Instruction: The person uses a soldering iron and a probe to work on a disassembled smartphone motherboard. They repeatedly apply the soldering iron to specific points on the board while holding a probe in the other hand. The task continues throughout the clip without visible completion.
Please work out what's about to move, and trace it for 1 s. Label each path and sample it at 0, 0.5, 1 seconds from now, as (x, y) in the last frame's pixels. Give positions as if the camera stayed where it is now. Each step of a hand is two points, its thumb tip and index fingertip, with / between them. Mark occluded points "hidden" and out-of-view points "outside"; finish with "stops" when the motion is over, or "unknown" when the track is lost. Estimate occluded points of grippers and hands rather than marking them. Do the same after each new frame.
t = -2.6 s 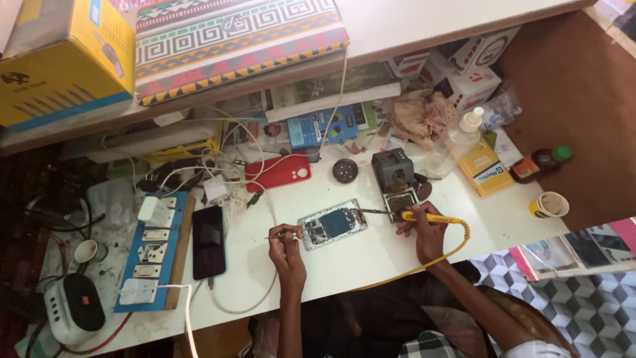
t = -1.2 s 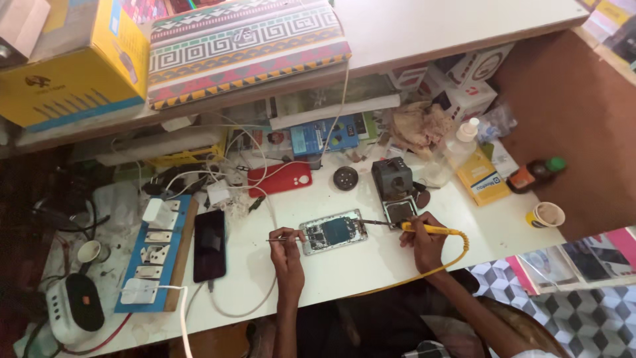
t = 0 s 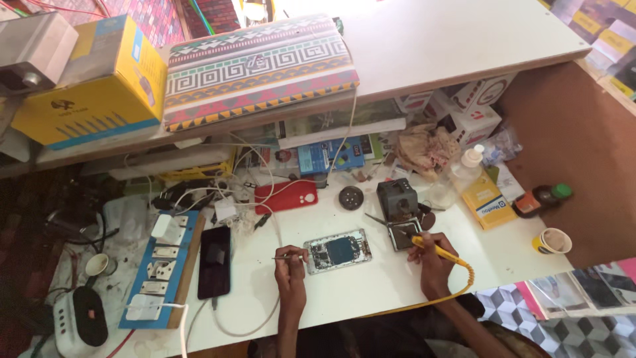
yellow soldering iron: (418, 242) (413, 233) (408, 234)
right hand: (426, 236)/(419, 242) (414, 235)/(412, 232) (406, 235)/(406, 229)

